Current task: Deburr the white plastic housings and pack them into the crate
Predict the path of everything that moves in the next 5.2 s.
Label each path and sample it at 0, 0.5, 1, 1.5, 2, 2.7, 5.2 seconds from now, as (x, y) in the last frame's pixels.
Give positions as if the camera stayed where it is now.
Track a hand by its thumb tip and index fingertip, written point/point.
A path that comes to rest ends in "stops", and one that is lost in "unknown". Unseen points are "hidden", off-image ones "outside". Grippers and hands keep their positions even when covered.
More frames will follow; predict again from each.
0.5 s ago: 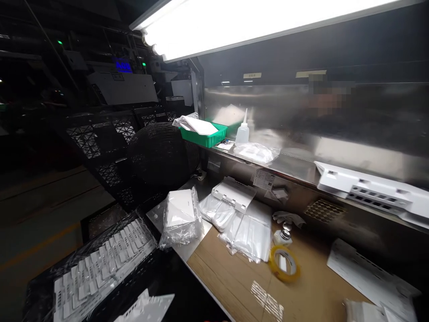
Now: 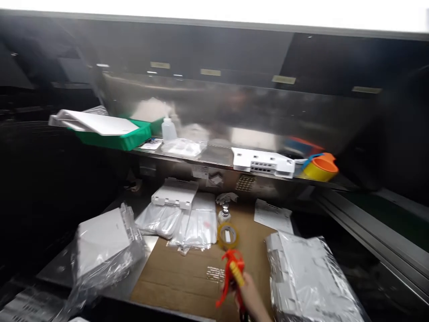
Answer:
white plastic housing: hidden (197, 287) (266, 298) (268, 308) (209, 255) (204, 252) hidden
red air blow gun: (232, 270) (252, 244) stops
right hand: (233, 266)/(229, 282) (238, 282)/(236, 285) outside outside (215, 274)/(217, 263) (207, 276)/(212, 262) unknown

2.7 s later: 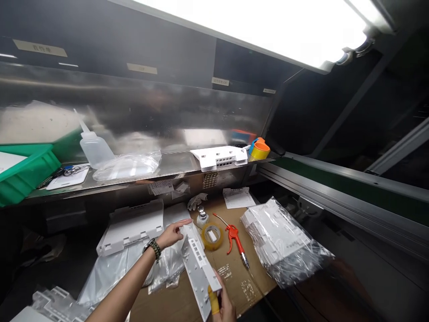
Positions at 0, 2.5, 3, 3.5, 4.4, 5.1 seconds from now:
white plastic housing: hidden outside (253, 254) (221, 289) (231, 262) (237, 265)
right hand: (213, 291)/(211, 272) outside (296, 239)/(289, 223) (265, 254)/(259, 243) (262, 246)/(256, 235) (264, 245)/(255, 236)

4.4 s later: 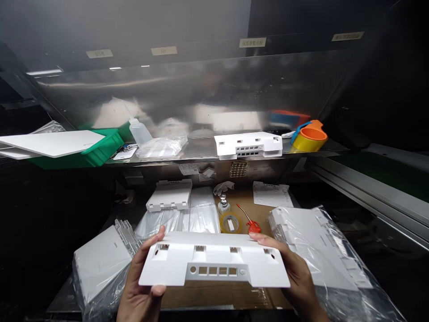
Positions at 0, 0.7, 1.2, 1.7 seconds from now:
white plastic housing: (214, 259) (219, 266) (166, 272) (143, 278)
small white wiping pad: (231, 224) (231, 224) (229, 225) (230, 205)
left hand: (164, 274)/(159, 238) (131, 308)/(149, 242) (132, 284)/(137, 266) (107, 296)/(109, 281)
right hand: (266, 259)/(260, 244) (270, 259)/(260, 244) (230, 225)/(230, 223) (228, 207)/(230, 202)

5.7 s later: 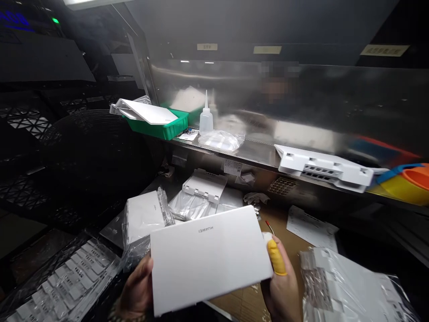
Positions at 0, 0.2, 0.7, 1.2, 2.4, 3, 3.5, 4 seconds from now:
white plastic housing: (210, 258) (214, 259) (227, 257) (238, 255) (214, 240) (194, 248) (198, 260) (203, 278)
small white wiping pad: (267, 239) (272, 246) (282, 244) (299, 259) hidden (261, 252) (280, 243) (252, 232)
left hand: (156, 257)/(166, 248) (184, 249)/(184, 240) (201, 274)/(207, 272) (150, 237)/(183, 213) (189, 219)/(212, 206) (155, 230)/(180, 214) (156, 250)/(182, 235) (166, 264)/(182, 239)
right hand: (266, 243)/(261, 234) (273, 249)/(273, 238) (289, 244)/(276, 243) (302, 253)/(290, 252) (213, 292)/(209, 287) (271, 263)/(261, 255) (275, 241)/(265, 232) (261, 243)/(253, 231)

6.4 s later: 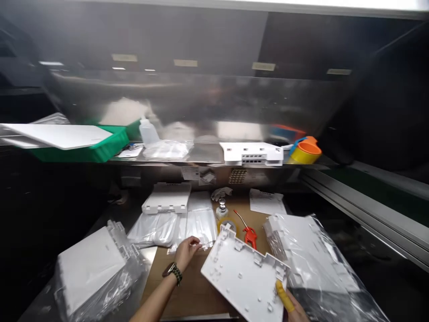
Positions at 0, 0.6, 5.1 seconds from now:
white plastic housing: (245, 276) (264, 282) hidden
left hand: (204, 243)/(202, 243) (199, 233)/(198, 231) unknown
right hand: (277, 288)/(271, 284) (293, 316)/(291, 302) unknown

